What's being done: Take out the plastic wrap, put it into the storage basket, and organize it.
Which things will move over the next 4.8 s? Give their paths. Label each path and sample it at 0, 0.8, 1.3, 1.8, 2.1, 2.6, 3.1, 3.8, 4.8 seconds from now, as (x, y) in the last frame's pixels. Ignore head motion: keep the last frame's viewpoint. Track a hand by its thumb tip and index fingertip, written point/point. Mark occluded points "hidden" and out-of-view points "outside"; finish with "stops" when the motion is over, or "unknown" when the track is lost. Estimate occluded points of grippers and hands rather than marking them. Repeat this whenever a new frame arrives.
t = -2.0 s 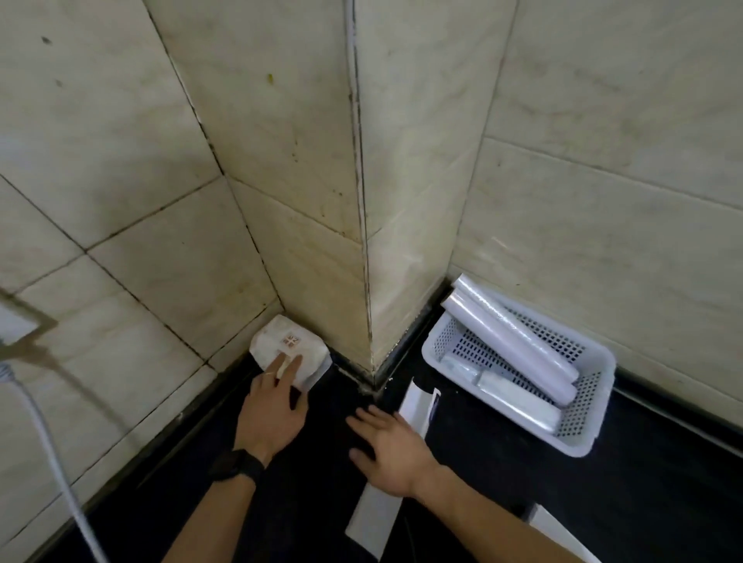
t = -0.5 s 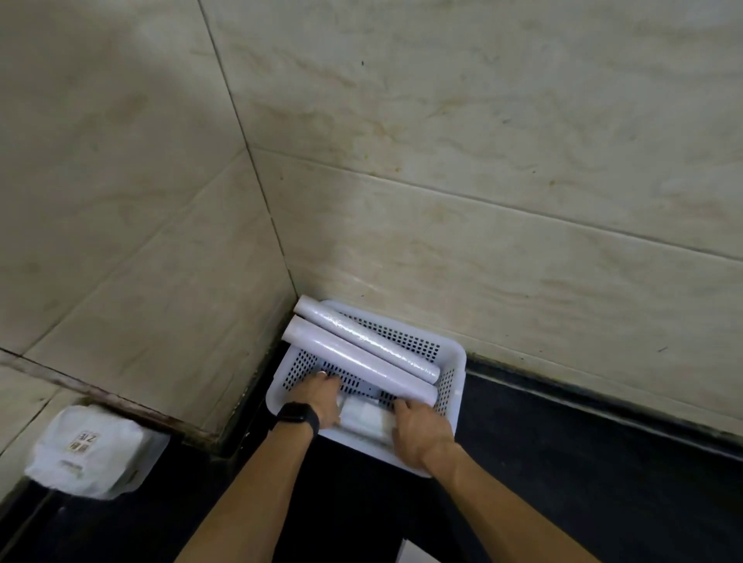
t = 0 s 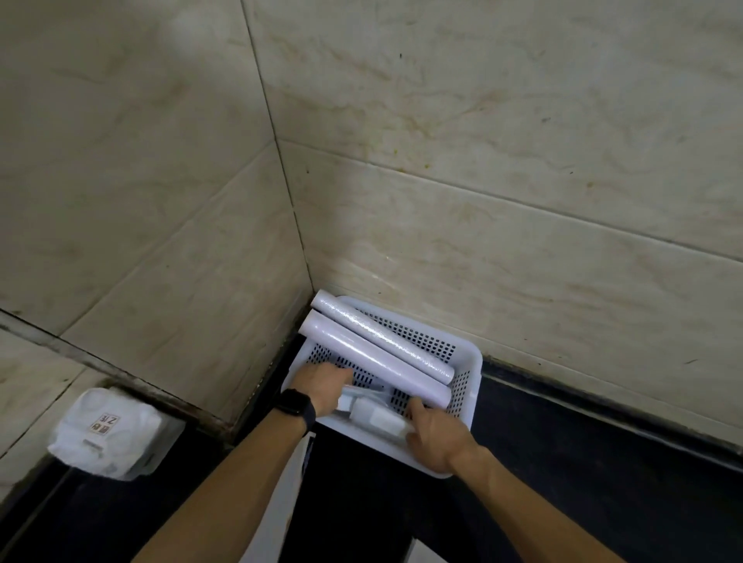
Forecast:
thick pale purple wrap roll: (375, 360) (375, 360) (375, 360) (375, 360) (375, 360) (370, 355) (368, 348) (407, 305) (386, 335)
thin shiny plastic wrap roll: (383, 337) (383, 337) (383, 337) (383, 337) (383, 337) (383, 337) (383, 337) (375, 330) (374, 355)
small white bag roll: (387, 420) (340, 399) (351, 412) stops
small clear plastic bag pack: (358, 397) (301, 366) (357, 395) (366, 400) (364, 400) (355, 396) stops
left hand: (328, 387)/(338, 386) (274, 372)/(282, 366) (331, 382)/(343, 376) (342, 394)/(355, 383) (341, 395)/(359, 378) (319, 376)/(324, 350) (323, 377)/(305, 343) (328, 291)/(317, 289) (312, 323)/(313, 330)
right hand: (412, 433)/(415, 418) (358, 405)/(360, 388) (402, 421)/(395, 404) (386, 417)/(380, 412) (380, 419)/(378, 416) (408, 386)/(410, 370) (397, 381)/(400, 352) (423, 361)/(432, 327) (425, 402)/(474, 343)

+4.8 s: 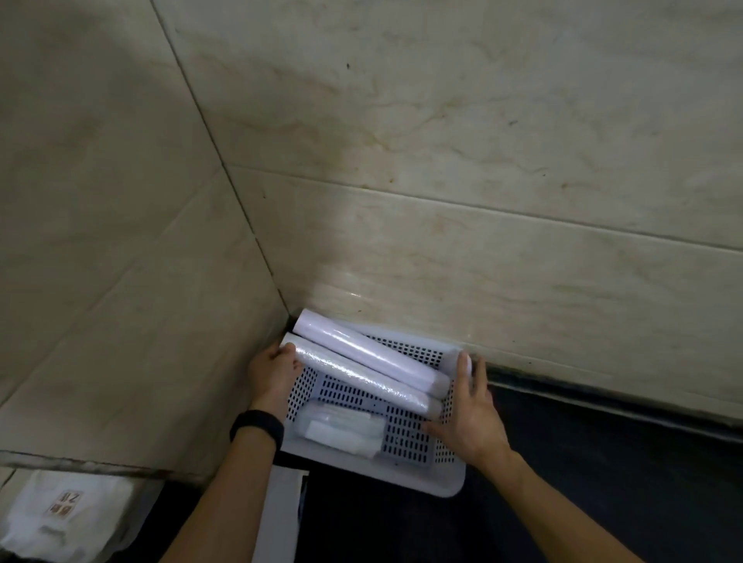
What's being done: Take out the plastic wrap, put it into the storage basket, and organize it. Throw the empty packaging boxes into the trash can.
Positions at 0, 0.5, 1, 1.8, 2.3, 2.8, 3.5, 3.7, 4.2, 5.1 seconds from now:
long white box with green print: (282, 520) (282, 520) (282, 520) (282, 520) outside outside hidden hidden hidden hidden
left hand: (292, 351)/(293, 361) (295, 347)/(297, 363) (333, 377)/(329, 347) outside outside outside unknown
right hand: (421, 420)/(464, 352) (452, 411)/(475, 360) (468, 452)/(482, 403) outside outside outside unknown

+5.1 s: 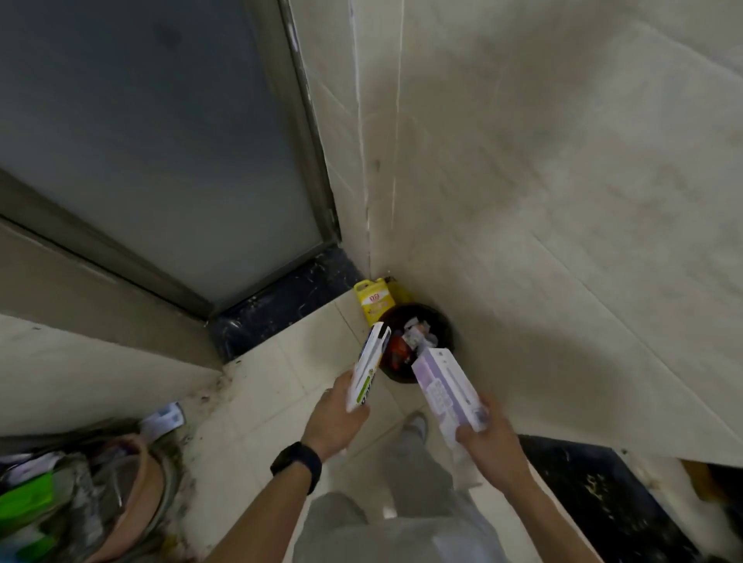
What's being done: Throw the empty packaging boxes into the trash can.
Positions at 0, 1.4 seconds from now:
long white box with green print: (367, 371) (398, 339)
purple and white box: (449, 396) (419, 344)
left hand: (368, 404)/(355, 369) (403, 355)/(391, 341)
right hand: (457, 433)/(471, 402) (416, 358)/(431, 352)

